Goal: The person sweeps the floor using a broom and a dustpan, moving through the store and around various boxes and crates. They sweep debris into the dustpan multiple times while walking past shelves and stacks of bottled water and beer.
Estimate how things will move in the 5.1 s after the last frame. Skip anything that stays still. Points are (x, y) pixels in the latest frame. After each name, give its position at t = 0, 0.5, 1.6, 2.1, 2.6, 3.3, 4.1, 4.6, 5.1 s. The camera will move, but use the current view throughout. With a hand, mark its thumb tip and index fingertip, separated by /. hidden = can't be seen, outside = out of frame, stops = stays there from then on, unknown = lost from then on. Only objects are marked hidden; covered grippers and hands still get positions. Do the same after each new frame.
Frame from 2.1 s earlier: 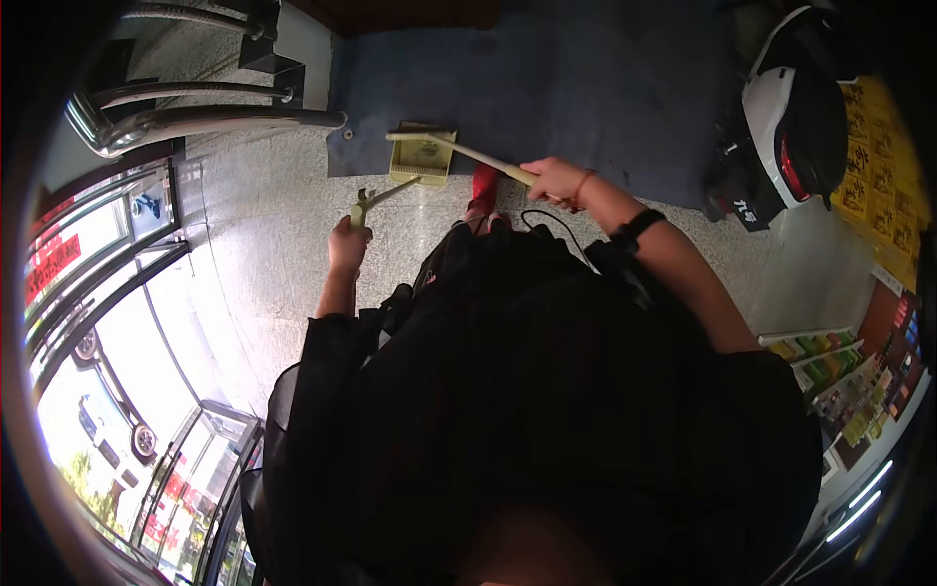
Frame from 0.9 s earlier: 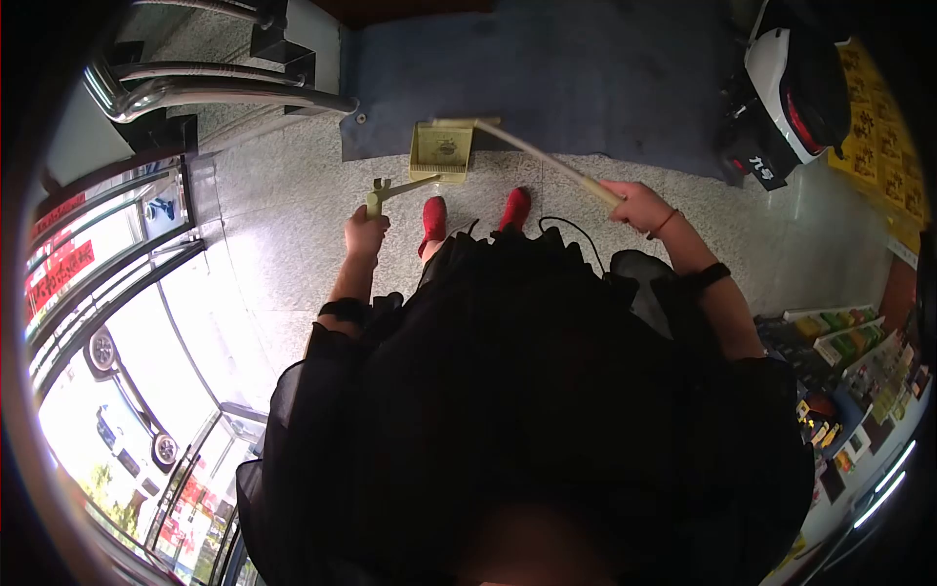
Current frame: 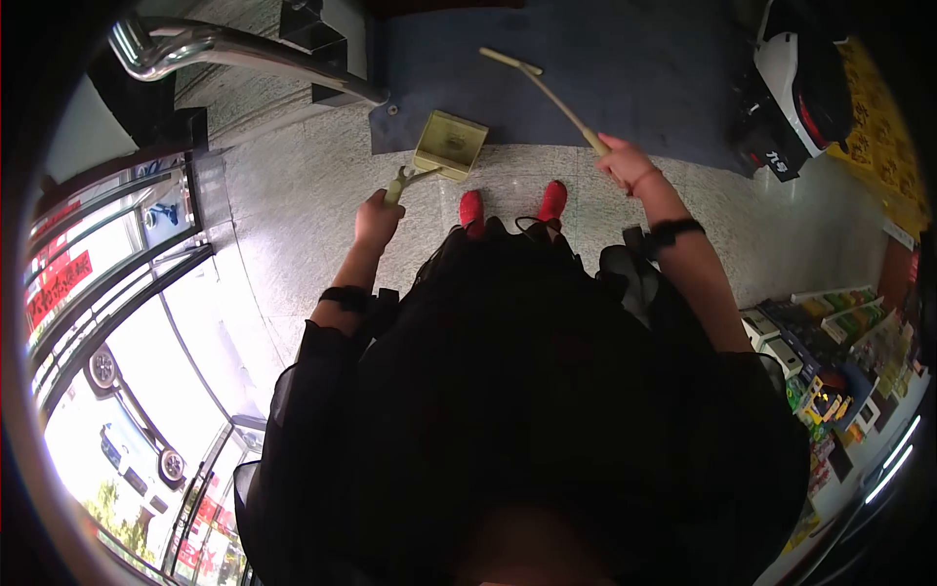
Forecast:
yellow-green long-handled dustpan: (449, 146) (424, 153) (398, 191) (412, 214) (431, 248) (420, 259) (373, 278) (320, 292) (308, 296)
yellow-green broom: (559, 105) (509, 180) (485, 172) (468, 221) (534, 214) (505, 264) (443, 278) (375, 292) (367, 307)
left hand: (399, 211)/(392, 201) (383, 220)/(378, 209) (357, 268)/(351, 263) (365, 282)/(363, 276) (370, 306)/(368, 301) (366, 323)/(364, 319) (335, 328)/(332, 321) (299, 335)/(297, 326) (285, 344)/(282, 338)
right hand: (600, 166)/(595, 137) (585, 233)/(575, 201) (548, 231)/(537, 193) (513, 270)/(501, 236) (545, 268)/(548, 233) (549, 316)/(540, 278) (488, 337)/(487, 303) (401, 344)/(402, 311) (394, 359)/(398, 328)

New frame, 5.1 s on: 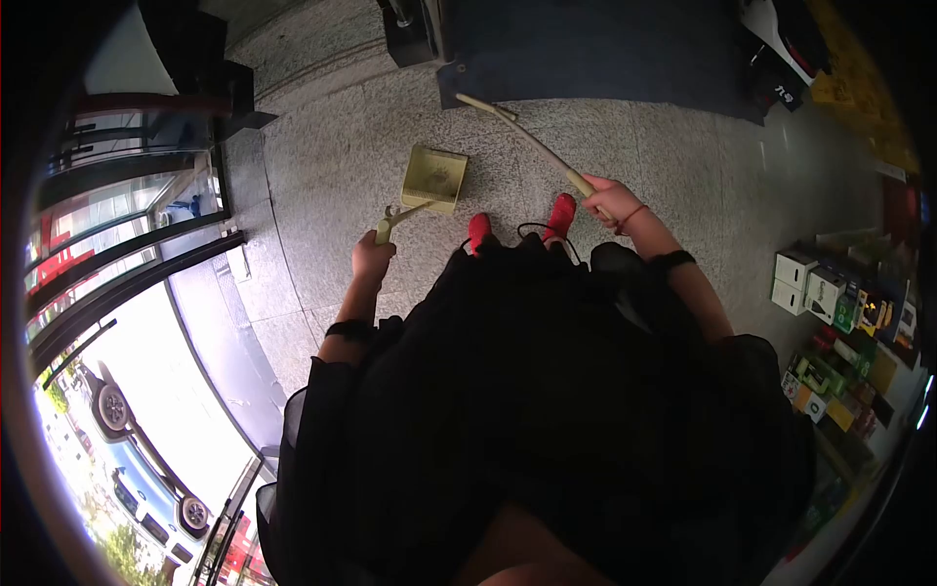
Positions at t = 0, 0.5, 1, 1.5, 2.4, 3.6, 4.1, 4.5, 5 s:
yellow-green long-handled dustpan: (435, 177) (466, 188) (522, 197) (582, 234) (637, 256) (634, 270) (646, 295) (661, 307) (680, 327)
yellow-green broom: (545, 149) (537, 199) (638, 235) (642, 284) (683, 304) (657, 336) (671, 375) (673, 376) (701, 404)
left hand: (391, 249)/(384, 244) (406, 251)/(401, 241) (445, 232)/(441, 223) (515, 252)/(511, 241) (580, 264)/(578, 255) (589, 269)/(586, 258) (608, 282)/(606, 272) (627, 306)/(625, 294) (653, 326)/(651, 315)
right hand: (585, 205)/(577, 178) (573, 246)/(567, 219) (642, 291)/(640, 283) (641, 323)/(637, 319) (678, 337)/(675, 331) (658, 381)/(655, 365) (659, 410)/(658, 401) (669, 415)/(667, 402) (695, 440)/(692, 428)

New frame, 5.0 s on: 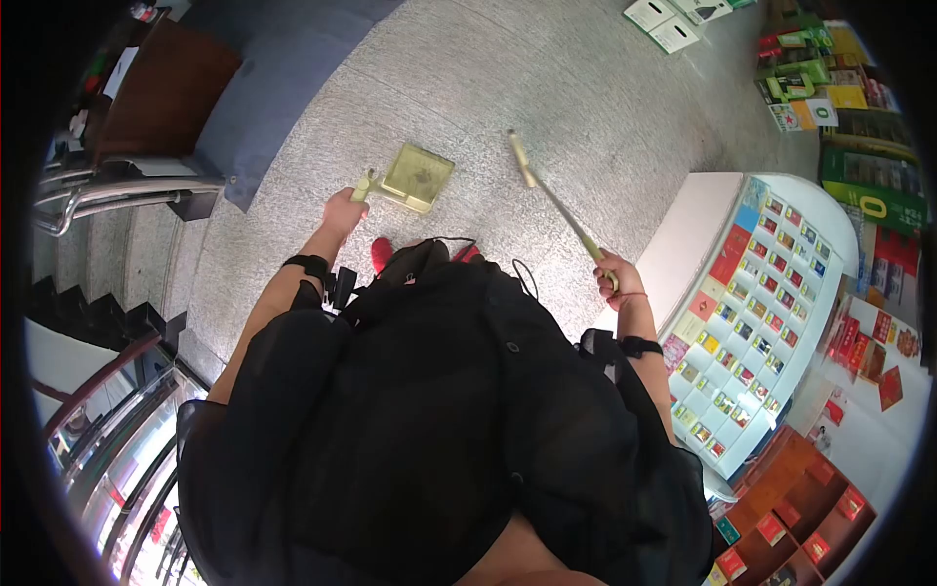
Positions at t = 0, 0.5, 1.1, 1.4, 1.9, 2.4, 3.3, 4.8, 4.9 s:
yellow-green long-handled dustpan: (416, 176) (480, 157) (530, 106) (549, 92) (593, 103) (626, 128) (672, 124) (707, 74) (713, 76)
yellow-green broom: (562, 212) (594, 201) (630, 151) (668, 152) (649, 142) (729, 170) (732, 174) (773, 132) (773, 132)
left hand: (364, 212)/(360, 205) (437, 177)/(433, 172) (498, 123)/(489, 118) (514, 111)/(506, 107) (564, 120)/(555, 115) (601, 133)/(591, 129) (658, 132)/(648, 126) (695, 73)/(687, 69) (705, 75)/(697, 72)
right hand: (600, 262)/(596, 249) (599, 214)/(602, 218) (665, 187)/(656, 183) (675, 176)/(676, 179) (679, 176)/(668, 168) (742, 196)/(738, 194) (757, 208)/(747, 199) (776, 143)/(775, 144) (778, 142)/(778, 144)

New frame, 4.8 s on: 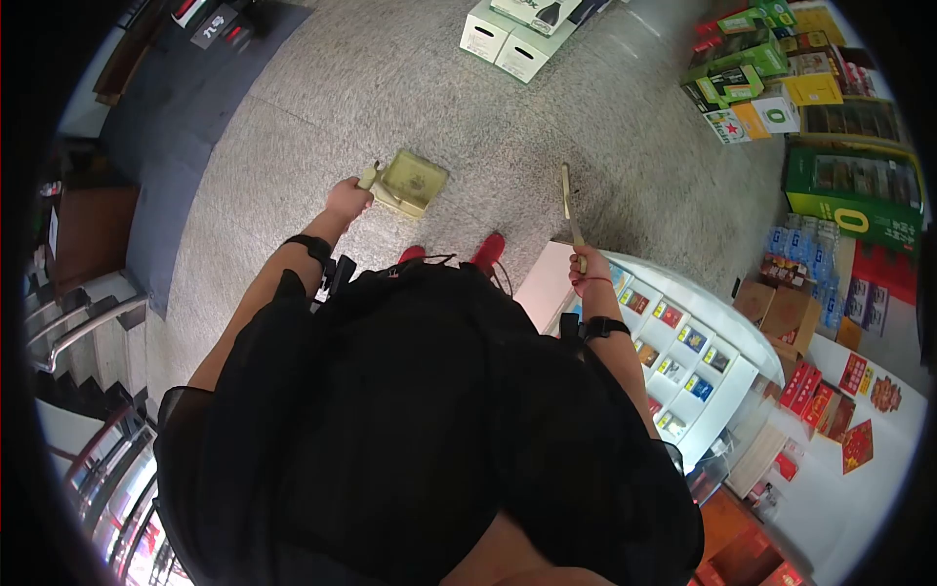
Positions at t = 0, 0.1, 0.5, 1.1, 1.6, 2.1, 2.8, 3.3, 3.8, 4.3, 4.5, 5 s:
yellow-green long-handled dustpan: (410, 182) (425, 177) (475, 161) (486, 146) (494, 104) (498, 72) (520, 62) (600, 77) (643, 89) (686, 108) (697, 109) (713, 104)
yellow-green broom: (574, 227) (578, 224) (563, 195) (603, 138) (572, 116) (570, 52) (618, 90) (671, 118) (709, 145) (725, 180) (721, 161) (745, 186)
left hand: (367, 203)/(365, 197) (388, 196)/(385, 191) (444, 184)/(438, 178) (448, 172)/(441, 167) (457, 135)/(448, 131) (451, 101)/(443, 99) (479, 79)/(472, 77) (566, 83)/(558, 80) (615, 81)/(608, 77) (666, 94)/(659, 91) (678, 99)/(672, 96) (695, 88)/(690, 86)
right hand: (574, 247)/(576, 247) (585, 242)/(587, 244) (593, 227)/(588, 220) (625, 177)/(619, 170) (620, 143)/(611, 140) (586, 81)/(580, 79) (673, 133)/(661, 128) (683, 147)/(677, 143) (733, 190)/(724, 184) (730, 200)/(725, 198) (734, 193)/(725, 188) (755, 210)/(748, 214)

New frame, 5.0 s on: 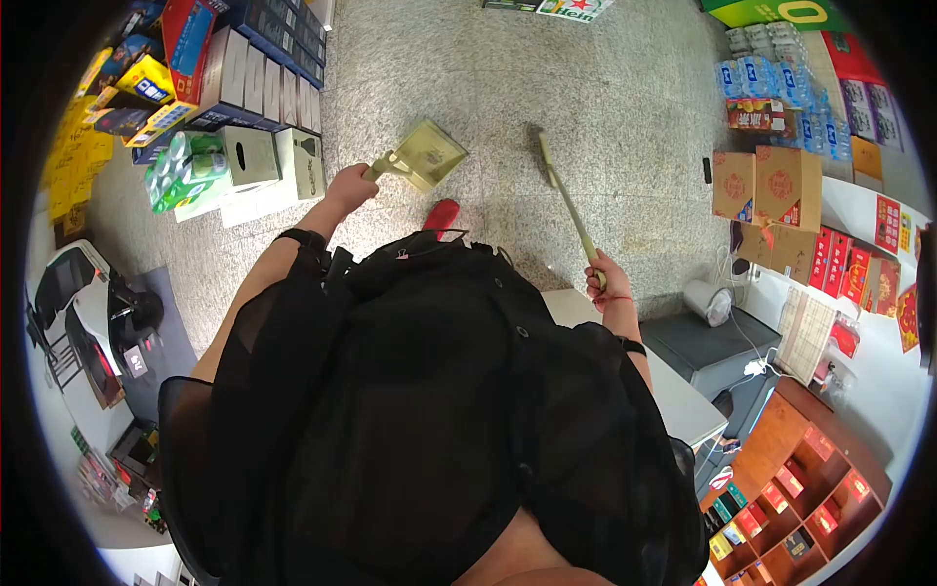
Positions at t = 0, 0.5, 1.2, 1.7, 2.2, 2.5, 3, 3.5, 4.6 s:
yellow-green long-handled dustpan: (427, 154) (471, 144) (575, 141) (618, 157) (653, 148) (676, 140) (701, 129) (725, 148) (753, 158)
yellow-green broom: (571, 209) (536, 186) (671, 232) (666, 213) (716, 221) (710, 191) (745, 206) (756, 203) (779, 188)
left hand: (373, 190)/(372, 183) (416, 166)/(413, 159) (530, 158)/(524, 150) (590, 163)/(582, 155) (630, 156)/(622, 149) (658, 147)/(650, 141) (684, 131)/(676, 125) (710, 152)/(702, 144) (744, 159)/(737, 152)
right hand: (592, 259)/(595, 249) (573, 235)/(570, 224) (675, 257)/(674, 257) (698, 267)/(688, 253) (722, 245)/(717, 240) (729, 231)/(722, 223) (761, 245)/(753, 241) (765, 237)/(758, 231) (790, 218)/(782, 212)

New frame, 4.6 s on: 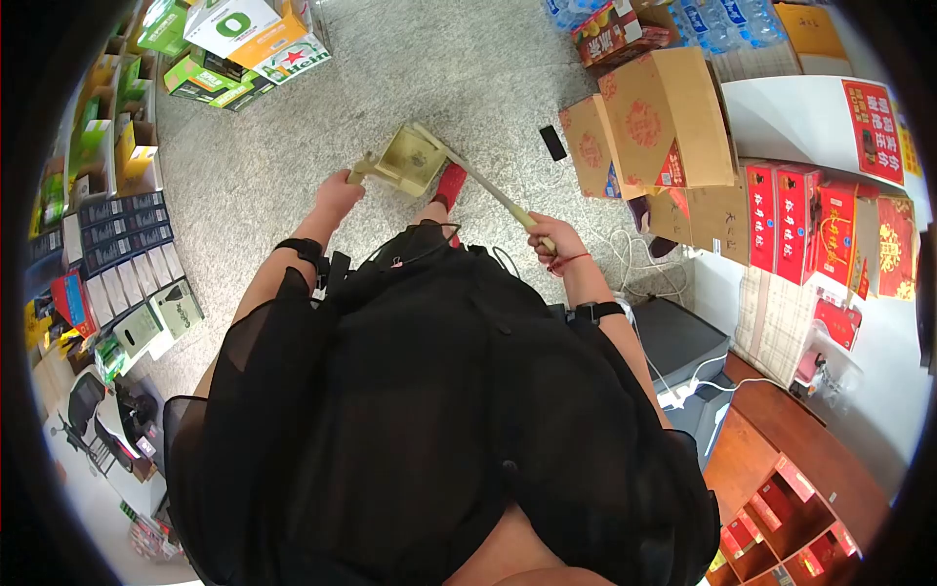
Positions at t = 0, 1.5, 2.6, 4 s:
yellow-green long-handled dustpan: (411, 160) (485, 23) outside outside
yellow-green broom: (483, 180) (608, 28) outside outside
left hand: (359, 193)/(355, 184) (434, 36)/(428, 36) (467, 1)/(456, 2) outside
right hand: (530, 229)/(526, 217) (631, 50)/(626, 51) outside outside

